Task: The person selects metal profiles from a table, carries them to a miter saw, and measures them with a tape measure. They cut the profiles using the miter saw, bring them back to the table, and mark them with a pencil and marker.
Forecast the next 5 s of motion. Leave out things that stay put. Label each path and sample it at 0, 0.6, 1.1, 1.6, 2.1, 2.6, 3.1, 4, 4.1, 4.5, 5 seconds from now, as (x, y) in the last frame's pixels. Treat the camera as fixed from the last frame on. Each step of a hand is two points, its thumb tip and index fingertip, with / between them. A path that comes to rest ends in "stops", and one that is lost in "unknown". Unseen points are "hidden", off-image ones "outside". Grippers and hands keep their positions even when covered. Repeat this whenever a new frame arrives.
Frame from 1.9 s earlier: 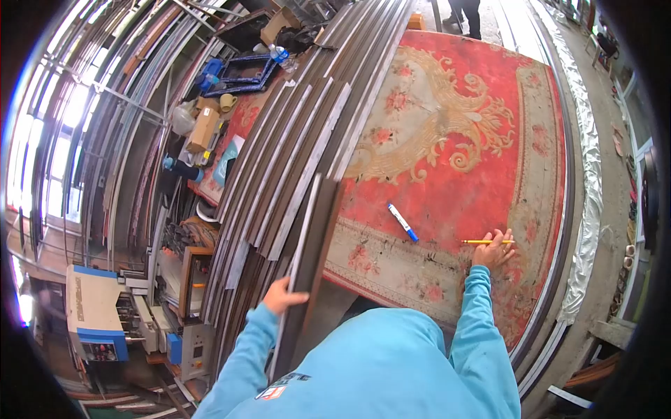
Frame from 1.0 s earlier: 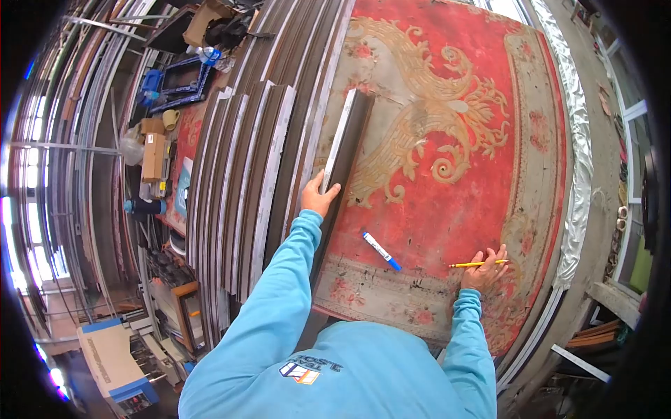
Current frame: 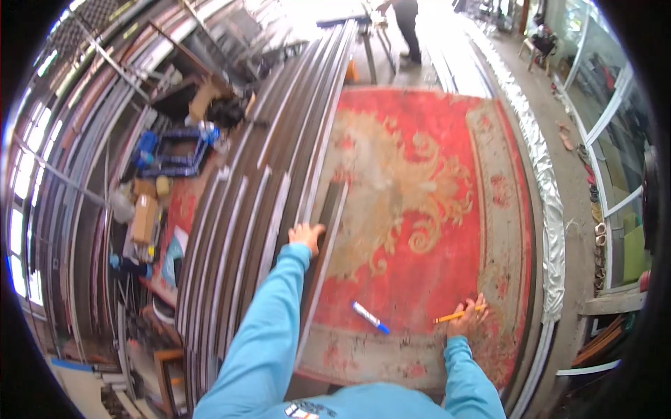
left hand: (310, 246)/(321, 229) (311, 242)/(322, 226) (317, 238)/(326, 220) (320, 240)/(325, 220) (315, 242)/(327, 222) (323, 205)/(335, 193) (323, 199)/(335, 184) (304, 351)/(291, 334) (303, 354)/(292, 338) stops

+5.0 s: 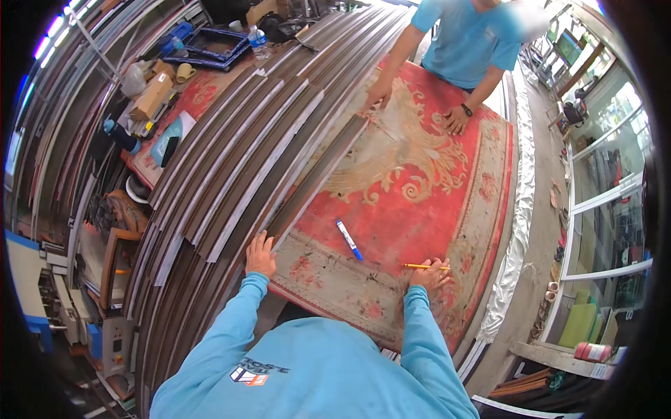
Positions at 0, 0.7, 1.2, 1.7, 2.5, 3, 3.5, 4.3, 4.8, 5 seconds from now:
short brown metal profile: (312, 181) (312, 181) (312, 181) (312, 181) (322, 193) (321, 188) (313, 205) (296, 215) stops
left hand: (274, 254)/(272, 237) (274, 256)/(271, 239) (274, 256)/(271, 239) (274, 255)/(272, 239) (296, 272)/(296, 260) (289, 250)/(275, 237) (284, 254)/(279, 251) (277, 283)/(267, 268) (271, 269)/(260, 252) (283, 317)/(280, 308)

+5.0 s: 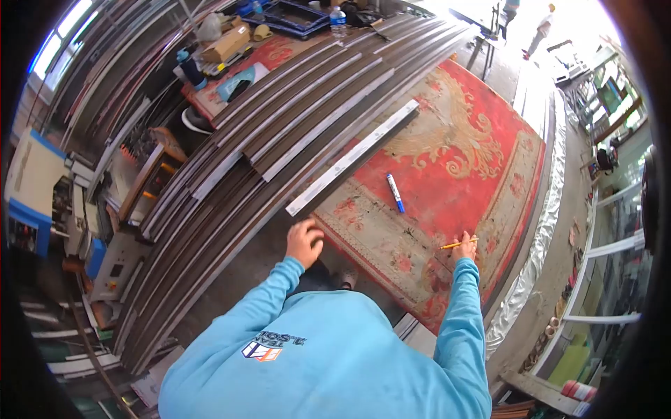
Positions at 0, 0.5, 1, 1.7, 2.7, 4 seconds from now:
yellow pencil: (459, 243) (433, 243) (381, 379) hidden (348, 409) (373, 363)
left hand: (321, 244)/(321, 235) (272, 337)/(271, 334) (280, 348)/(277, 340) unknown
right hand: (455, 241)/(466, 231) (424, 240)/(428, 235) (377, 375)/(381, 376) (382, 395)/(379, 390) (357, 408)/(353, 405) (373, 360)/(379, 364)

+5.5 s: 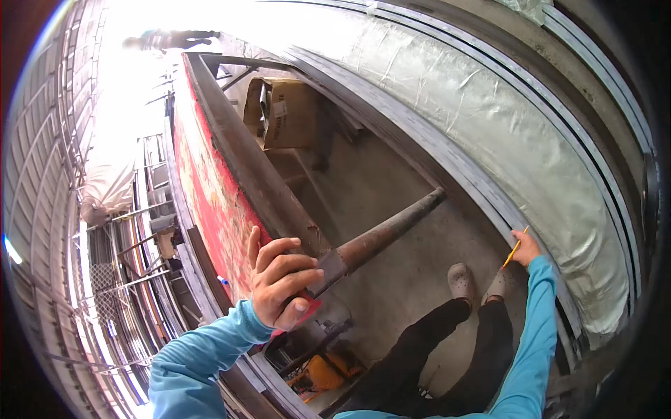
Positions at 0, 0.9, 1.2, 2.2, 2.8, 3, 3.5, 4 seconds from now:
yellow pencil: (516, 247) outside hidden outside outside hidden hidden hidden
long brown metal profile: (491, 203) hidden hidden hidden hidden outside hidden hidden
left hand: (309, 298)/(319, 273) (297, 295)/(302, 275) (330, 306)/(320, 263) unknown
right hand: (509, 256)/(513, 233) outside outside outside outside unknown

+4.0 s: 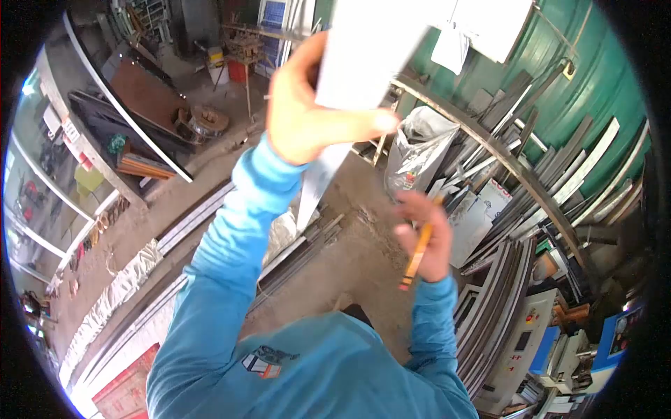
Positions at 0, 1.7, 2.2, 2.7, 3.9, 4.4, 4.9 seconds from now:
yellow pencil: (420, 246) (520, 91) (480, 127) (475, 140) (379, 70) (384, 72) hidden
long brown metal profile: (351, 100) (427, 133) (388, 94) (394, 108) (375, 66) (413, 92) (396, 89)
left hand: (396, 123)/(363, 47) (367, 125)/(367, 128) (352, 58)/(350, 58) (363, 74)/(362, 76) (315, 44)/(312, 45) (294, 61)/(293, 62) (331, 44)/(334, 41)
right hand: (394, 231)/(410, 196) (513, 80)/(528, 80) (475, 119)/(481, 123) (466, 141)/(472, 140) (374, 70)/(385, 70) (378, 72)/(388, 75) (372, 67)/(380, 67)

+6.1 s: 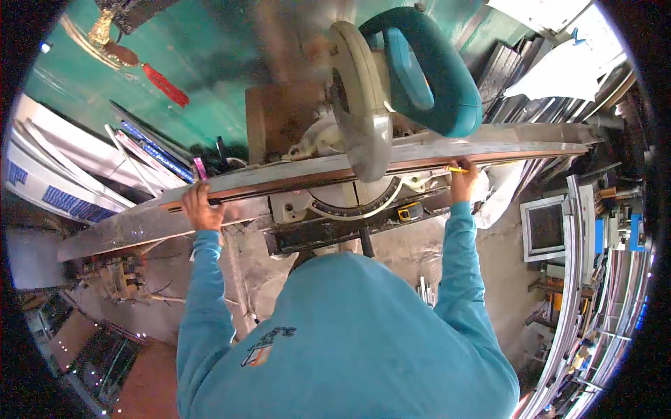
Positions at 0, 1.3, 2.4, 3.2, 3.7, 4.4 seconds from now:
yellow pencil: (452, 169) (406, 216) (419, 223) (393, 195) (429, 180) (445, 170)
long brown metal profile: (404, 159) (392, 152) (397, 139) stops
yellow and black tape measure: (409, 213) (414, 207) (417, 224) (386, 191) (423, 172) (435, 163)
left hand: (229, 201)/(209, 185) (219, 208)/(209, 197) (224, 194)/(238, 195) (235, 208)/(236, 201) (238, 188)/(239, 192) (269, 182)/(276, 191)
right hand: (449, 162)/(460, 159) (404, 214)/(413, 203) (412, 241)/(406, 216) (388, 209)/(394, 189) (421, 178)/(413, 159) (430, 168)/(429, 152)

